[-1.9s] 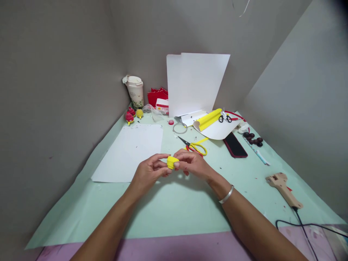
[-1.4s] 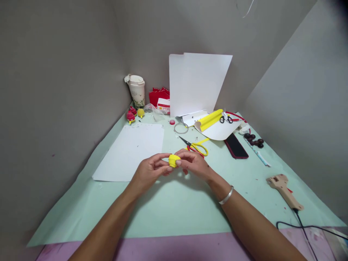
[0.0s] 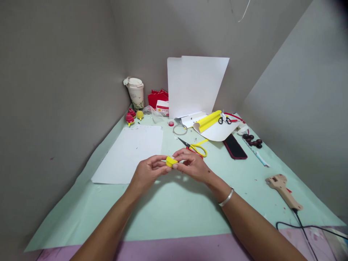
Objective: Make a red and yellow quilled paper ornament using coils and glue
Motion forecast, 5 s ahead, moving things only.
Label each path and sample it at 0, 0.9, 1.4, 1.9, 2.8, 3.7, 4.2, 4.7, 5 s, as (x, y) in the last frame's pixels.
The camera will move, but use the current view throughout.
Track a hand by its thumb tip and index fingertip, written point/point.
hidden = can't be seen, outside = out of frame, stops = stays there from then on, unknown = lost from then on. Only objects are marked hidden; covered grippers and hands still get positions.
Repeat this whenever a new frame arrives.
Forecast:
left hand: (173, 168)/(169, 159) (174, 167)/(170, 161) (175, 166)/(171, 158) (176, 173)/(176, 162) (168, 163)/(168, 159) (166, 164)/(167, 162) (165, 164)/(166, 160) (165, 164)/(166, 161) (164, 165)/(165, 163)
right hand: (172, 167)/(170, 164) (171, 165)/(170, 164) (170, 166)/(168, 165) (176, 164)/(171, 163) (170, 175)/(167, 158) (170, 173)/(165, 164) stops

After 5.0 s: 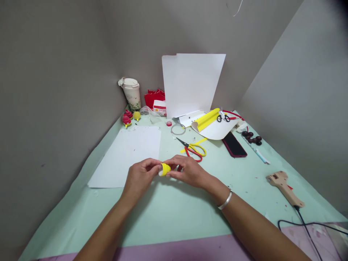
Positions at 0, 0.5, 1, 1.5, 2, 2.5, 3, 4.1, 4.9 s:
yellow quilled paper dome: (165, 169) (166, 172) (166, 172) (160, 161) (163, 164) (173, 164) stops
red quilled paper dome: hidden hidden hidden (172, 165) (175, 156) (177, 158) (175, 161) stops
left hand: (162, 167)/(163, 165) (163, 168)/(167, 167) (163, 167)/(165, 165) (165, 167)/(162, 156) (167, 168)/(164, 158) (178, 166)/(176, 160) stops
right hand: (167, 177)/(161, 167) (168, 179)/(163, 170) (169, 178)/(164, 168) (173, 165)/(171, 155) (174, 163)/(172, 152) (178, 164)/(174, 152) (176, 167)/(172, 156) (178, 168)/(171, 156) (180, 168)/(172, 154)

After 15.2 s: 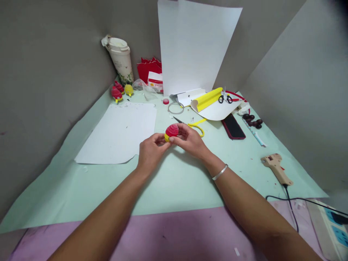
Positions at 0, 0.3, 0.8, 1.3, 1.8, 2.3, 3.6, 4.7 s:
yellow quilled paper dome: (167, 137) (168, 137) (167, 137) (167, 137) (168, 138) (167, 142) (168, 144) (160, 143)
red quilled paper dome: (172, 130) (172, 131) (173, 131) (172, 131) (171, 131) (168, 135) (163, 140) (151, 151)
left hand: (173, 141)/(169, 139) (173, 140)/(168, 136) (172, 141)/(168, 137) (173, 141)/(168, 137) (174, 140)/(170, 134) (169, 144)/(168, 135) (170, 146)/(165, 132) (156, 158)/(150, 143)
right hand: (170, 139)/(171, 129) (170, 139)/(171, 129) (169, 139)/(171, 129) (169, 138)/(171, 129) (170, 136)/(171, 129) (169, 143)/(168, 133) (173, 145)/(168, 131) (166, 151)/(157, 136)

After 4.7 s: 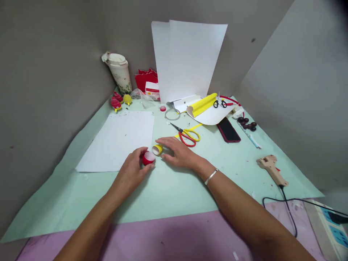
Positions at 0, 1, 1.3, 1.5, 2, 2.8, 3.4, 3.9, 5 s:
yellow quilled paper dome: (157, 150) (162, 147) (164, 146) (166, 147) hidden hidden (163, 150) hidden (163, 149)
red quilled paper dome: (148, 158) (155, 146) (158, 144) (161, 143) (162, 144) (164, 143) (163, 144) (160, 145) (164, 143)
left hand: (153, 164)/(148, 150) (159, 150)/(158, 140) (162, 149)/(159, 137) (164, 149)/(162, 137) (164, 150)/(164, 138) (166, 150)/(163, 136) (164, 150)/(163, 140) stops
right hand: (163, 157)/(154, 143) (160, 154)/(158, 144) (160, 152)/(158, 142) (161, 151)/(159, 141) (163, 153)/(161, 140) (166, 149)/(163, 138) stops

